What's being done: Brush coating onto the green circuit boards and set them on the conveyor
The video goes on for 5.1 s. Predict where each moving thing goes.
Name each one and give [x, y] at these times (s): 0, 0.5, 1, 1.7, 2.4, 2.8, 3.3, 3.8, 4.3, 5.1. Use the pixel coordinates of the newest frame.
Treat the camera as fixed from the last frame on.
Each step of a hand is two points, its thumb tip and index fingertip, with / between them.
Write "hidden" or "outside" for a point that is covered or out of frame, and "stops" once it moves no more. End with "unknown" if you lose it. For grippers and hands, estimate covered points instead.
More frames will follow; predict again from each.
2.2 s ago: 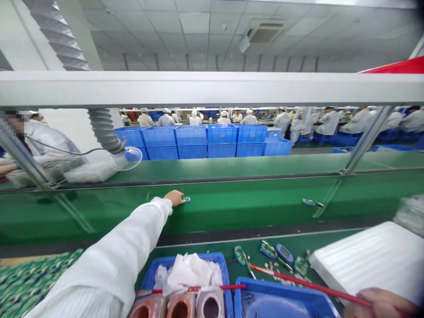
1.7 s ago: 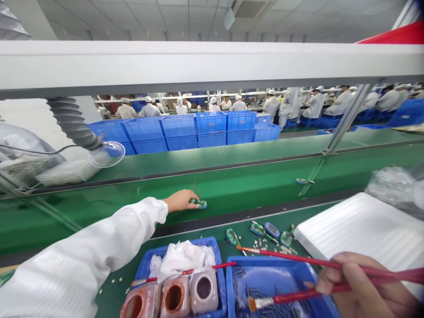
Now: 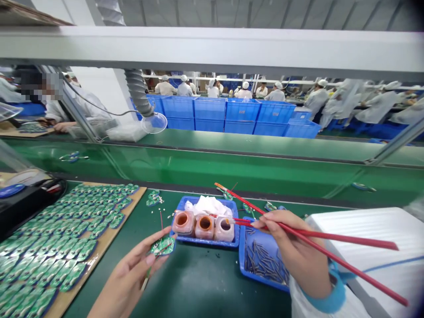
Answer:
pair of red paintbrushes: [305, 235] [250, 230] [253, 236] [260, 248] [247, 266] [286, 250] [299, 242] [296, 259] [300, 255] [310, 247]
green circuit board with wires: [162, 246] [163, 254] [152, 250] [156, 250] [158, 245] [160, 246] [166, 243] [146, 235] [180, 239] [208, 248]
left hand: [161, 248]/[165, 232] [155, 260]/[155, 243] [138, 245]/[147, 239] [148, 242]/[155, 240] [155, 243]/[157, 239] [157, 242]/[160, 237] [165, 242]/[165, 234] [152, 238]/[146, 226] [175, 237]/[181, 223] [206, 241]/[213, 231]
right hand: [267, 220]/[263, 219] [232, 222]/[226, 226] [233, 228]/[226, 228] [255, 248]/[248, 246] [252, 285]/[249, 283] [288, 258]/[283, 260] [284, 234]/[282, 231] [283, 252]/[275, 248] unknown

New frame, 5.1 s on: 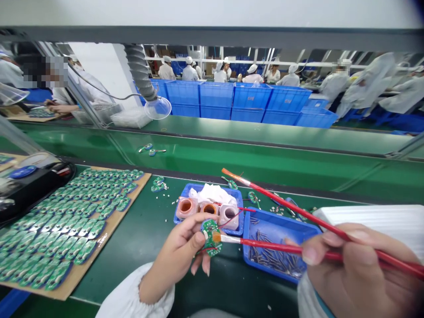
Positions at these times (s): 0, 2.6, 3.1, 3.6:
pair of red paintbrushes: [331, 245] hidden hidden [347, 219]
green circuit board with wires: [211, 237] [211, 183] hidden hidden
green circuit board with wires: [148, 147] [148, 147] [206, 152] [201, 143]
left hand: [209, 229]/[216, 219] [217, 183]/[207, 177] [214, 150]/[213, 147] [208, 144]/[204, 139]

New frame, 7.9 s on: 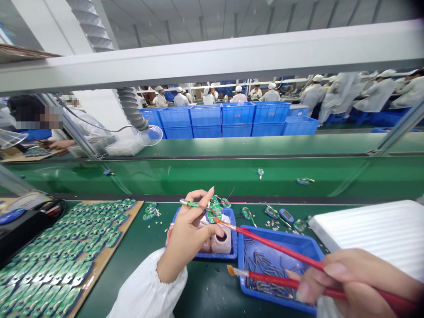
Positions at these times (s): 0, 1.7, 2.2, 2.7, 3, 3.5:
pair of red paintbrushes: hidden hidden hidden [388, 254] [236, 226] [203, 228]
green circuit board with wires: [213, 210] hidden [279, 181] stops
green circuit board with wires: [260, 172] [294, 168] [258, 79] [193, 172] [119, 281] [108, 285]
left hand: [222, 224]/[214, 190] [299, 172]/[298, 169] [281, 84]/[286, 83] unknown

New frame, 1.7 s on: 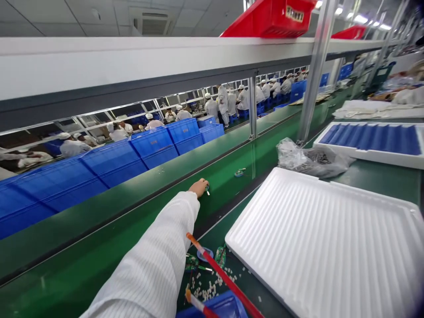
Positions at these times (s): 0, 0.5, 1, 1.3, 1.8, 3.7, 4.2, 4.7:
green circuit board with wires: [207, 186] [39, 130] hidden hidden hidden hidden hidden hidden
left hand: [212, 189]/[211, 185] [79, 130]/[94, 126] unknown

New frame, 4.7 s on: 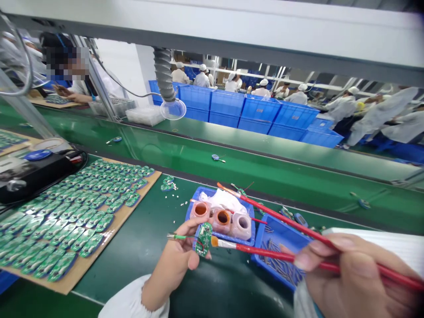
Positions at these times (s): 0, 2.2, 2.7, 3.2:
pair of red paintbrushes: [325, 254] hidden hidden outside
green circuit board with wires: [203, 238] hidden [260, 169] [260, 169]
green circuit board with wires: [216, 157] hidden hidden [242, 215]

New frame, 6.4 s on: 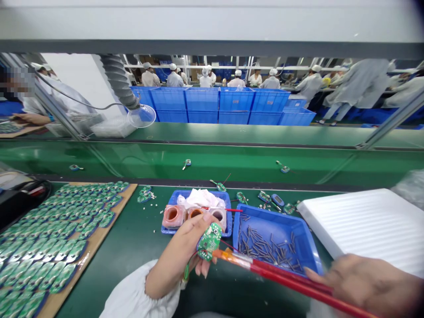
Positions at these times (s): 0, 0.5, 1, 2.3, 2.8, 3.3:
pair of red paintbrushes: hidden [316, 277] [315, 267] hidden [375, 233] [375, 259]
green circuit board with wires: [209, 241] [210, 226] [212, 223] [232, 155] stops
green circuit board with wires: [187, 163] [187, 163] [187, 163] [225, 119] [201, 203] [224, 234]
left hand: [217, 210]/[223, 231] [204, 205]/[211, 218] [204, 207]/[208, 213] [224, 119]/[226, 119] [203, 191]/[200, 186] [225, 237]/[225, 205]

